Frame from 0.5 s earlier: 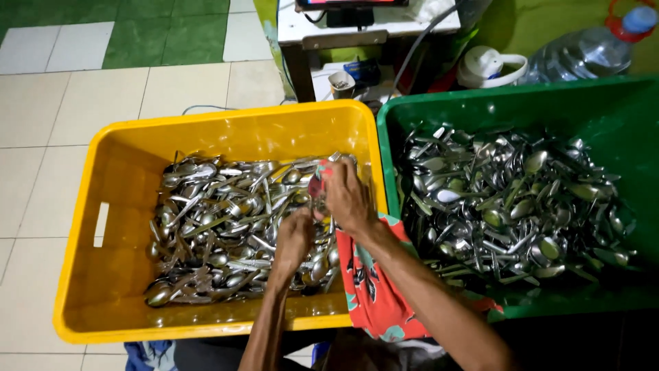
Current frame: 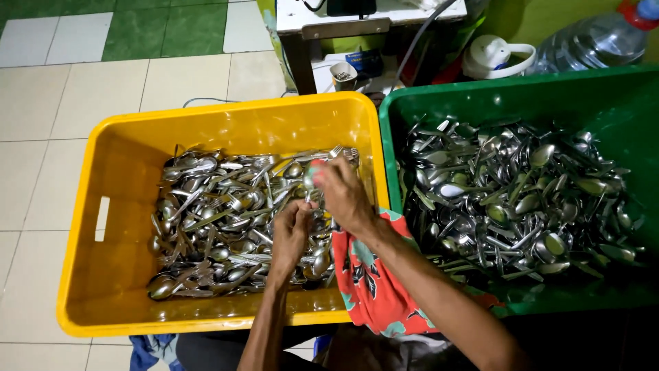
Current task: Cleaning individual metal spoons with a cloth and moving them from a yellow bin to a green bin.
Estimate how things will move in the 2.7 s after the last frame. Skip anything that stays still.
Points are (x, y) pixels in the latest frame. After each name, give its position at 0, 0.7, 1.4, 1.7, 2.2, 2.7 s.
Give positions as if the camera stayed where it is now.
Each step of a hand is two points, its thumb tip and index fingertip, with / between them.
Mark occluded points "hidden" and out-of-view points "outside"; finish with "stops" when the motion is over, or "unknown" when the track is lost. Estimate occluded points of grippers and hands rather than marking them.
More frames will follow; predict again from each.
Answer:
metal spoon: (310, 194) (310, 201) (302, 199) (317, 198) (314, 184) (330, 176)
left hand: (306, 206)/(319, 210) (304, 217)/(312, 217) (295, 219)/(298, 211) (301, 220)/(307, 217) (306, 209)/(317, 209) (316, 213)/(319, 198)
right hand: (318, 177)/(318, 171) (311, 184)/(313, 183) (313, 189)/(312, 186) (331, 170)/(330, 163) (336, 171)/(326, 178) (324, 190)/(321, 201)

